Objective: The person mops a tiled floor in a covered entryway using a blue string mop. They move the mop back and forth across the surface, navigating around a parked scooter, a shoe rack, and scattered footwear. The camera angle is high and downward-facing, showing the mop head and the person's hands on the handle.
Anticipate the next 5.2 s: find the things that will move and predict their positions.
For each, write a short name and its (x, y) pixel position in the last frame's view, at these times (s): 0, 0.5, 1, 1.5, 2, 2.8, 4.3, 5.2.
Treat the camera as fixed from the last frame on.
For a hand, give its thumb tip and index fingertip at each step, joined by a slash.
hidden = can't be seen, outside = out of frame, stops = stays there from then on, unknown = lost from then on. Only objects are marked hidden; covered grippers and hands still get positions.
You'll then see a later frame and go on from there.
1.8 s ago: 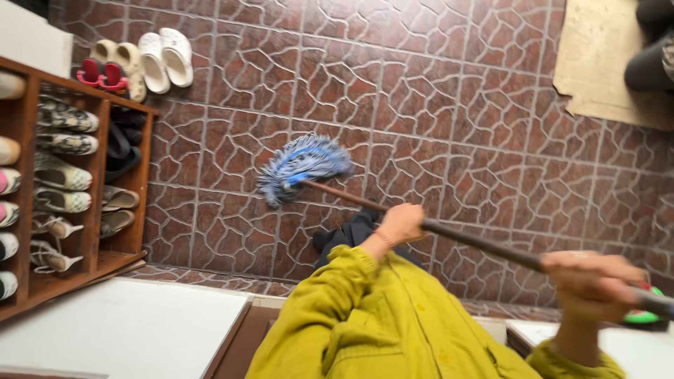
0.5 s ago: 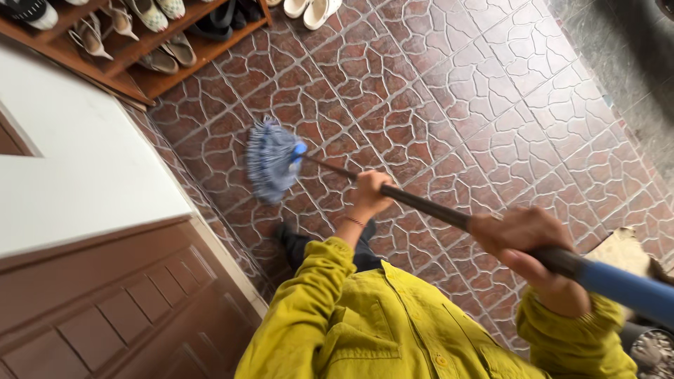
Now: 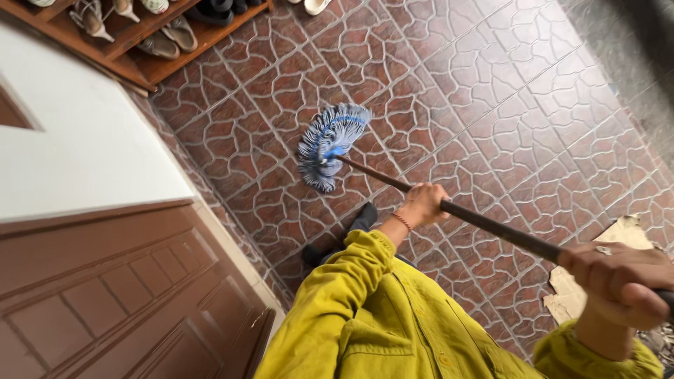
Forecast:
blue string mop with long handle: (455, 211) (308, 243) (351, 273) (424, 331) (372, 343) (576, 335) outside outside
left hand: (446, 209)/(442, 209) (303, 232)/(298, 227) (348, 247)/(340, 249) (407, 292)/(401, 300) (360, 298)/(353, 305) (537, 291)/(525, 294) (504, 357)/(493, 362) (658, 304)/(652, 304)
right hand: (632, 289)/(628, 301) (356, 318)/(362, 320) (432, 364)/(446, 362) outside outside outside outside outside

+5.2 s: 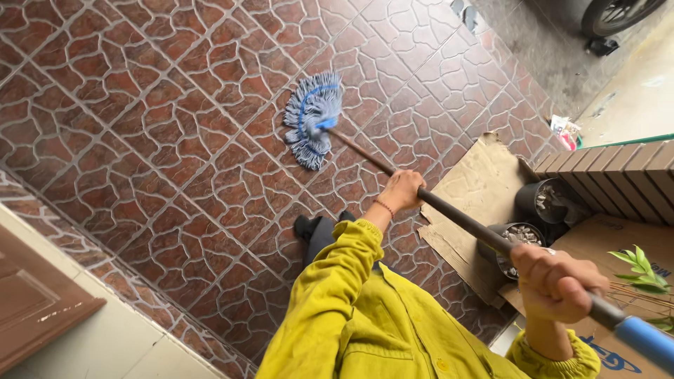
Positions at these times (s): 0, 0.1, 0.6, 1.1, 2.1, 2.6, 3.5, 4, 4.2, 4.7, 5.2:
blue string mop with long handle: (434, 201) (426, 203) (301, 224) (302, 167) (460, 44) (389, 82) outside outside outside (461, 85) (495, 35)
left hand: (423, 196)/(416, 197) (416, 199)/(410, 200) (298, 214)/(289, 222) (296, 172)/(287, 180) (429, 66)/(429, 62) (362, 103)/(354, 108) (428, 18)/(419, 28) outside/(498, 2) (512, 18)/(502, 23) (419, 114)/(416, 123) (440, 76)/(435, 85)
right hand: (566, 284)/(557, 295) (569, 281)/(561, 291) (372, 249)/(383, 252) (375, 148)/(390, 155) (613, 6)/(602, 41) (508, 7)/(495, 43) outside outside outside outside/(574, 23) outside

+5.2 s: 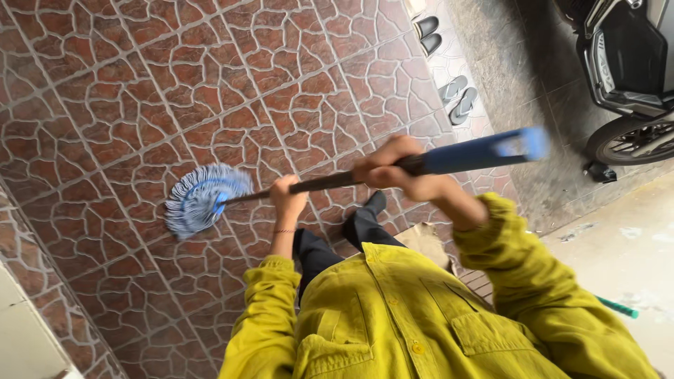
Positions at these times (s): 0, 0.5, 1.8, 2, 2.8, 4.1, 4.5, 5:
blue string mop with long handle: (312, 185) (480, 116) (493, 230) (496, 293) (440, 282) outside outside (229, 260)
left hand: (305, 182)/(296, 190) (456, 116)/(439, 118) (452, 225)/(448, 216) (452, 278)/(453, 270) (409, 262)/(413, 258) (351, 363)/(359, 358) (314, 359)/(323, 354) (235, 223)/(244, 219)
right hand: (378, 175)/(401, 180) (604, 130)/(609, 158) (590, 336)/(562, 345) outside outside outside outside (206, 377)/(200, 374)

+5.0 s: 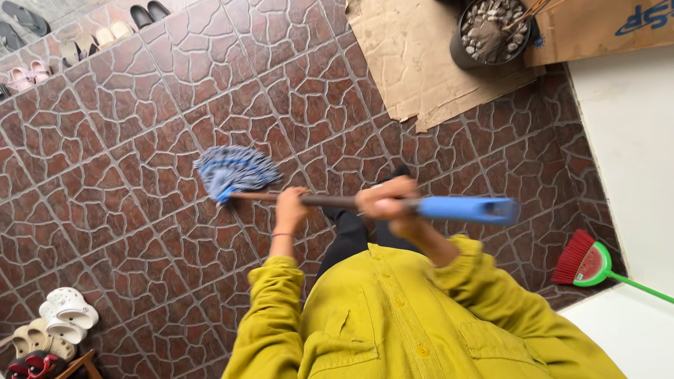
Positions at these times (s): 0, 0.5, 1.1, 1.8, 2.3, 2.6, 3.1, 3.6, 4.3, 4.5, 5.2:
blue string mop with long handle: (318, 200) (366, 221) (547, 230) (413, 305) (387, 325) (501, 326) outside (650, 324) outside outside outside
left hand: (308, 203)/(305, 194) (349, 205)/(340, 211) (517, 215)/(510, 204) (392, 277)/(384, 271) (361, 290)/(351, 293) (458, 284)/(450, 284) (602, 324)/(598, 312) (588, 287)/(586, 284) outside outside (593, 369)/(594, 362)
right hand: (381, 204)/(387, 213) (452, 251)/(444, 252) outside outside outside outside outside outside outside outside outside

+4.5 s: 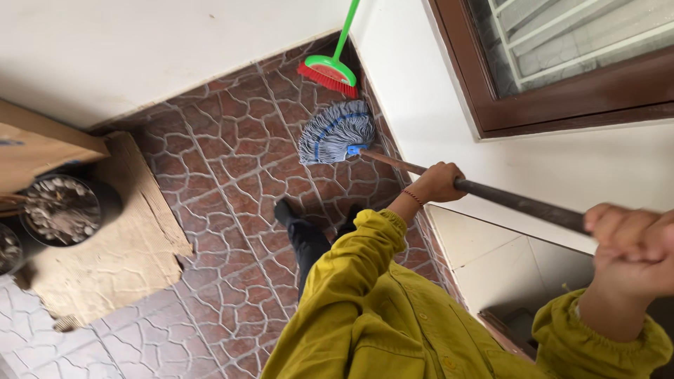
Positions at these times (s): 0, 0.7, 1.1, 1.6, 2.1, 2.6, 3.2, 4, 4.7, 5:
blue string mop with long handle: (472, 187) (374, 234) (323, 284) (450, 290) (507, 310) (419, 376) outside outside outside outside
left hand: (464, 191)/(458, 191) (368, 226)/(364, 218) (312, 253)/(304, 260) (429, 253)/(425, 244) (487, 285)/(482, 283) (408, 332)/(401, 330) (339, 359)/(334, 362) (515, 359)/(511, 351) outside outside
right hand: outside/(643, 250) (509, 260)/(499, 263) (400, 341)/(418, 342) outside outside outside outside outside outside outside

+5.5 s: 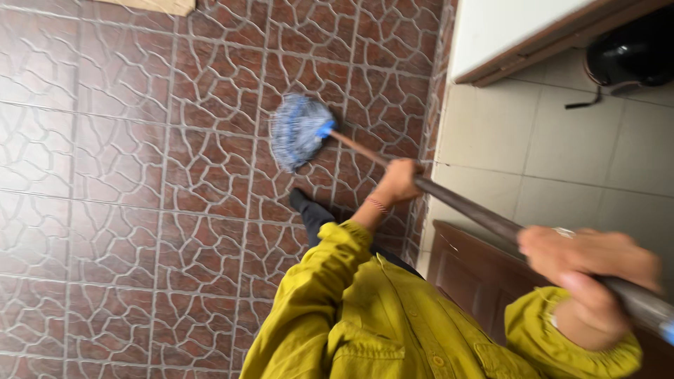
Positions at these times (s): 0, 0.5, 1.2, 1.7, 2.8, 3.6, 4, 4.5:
blue string mop with long handle: (432, 188) (473, 263) (268, 258) (307, 267) (350, 361) (271, 376) outside outside
left hand: (420, 185)/(418, 181) (461, 250)/(457, 246) (273, 232)/(272, 230) (306, 240)/(302, 238) (351, 338)/(356, 325) (280, 325)/(275, 324) outside outside
right hand: (576, 282)/(584, 290) outside (299, 351)/(309, 346) (374, 376)/(381, 371) outside outside outside outside

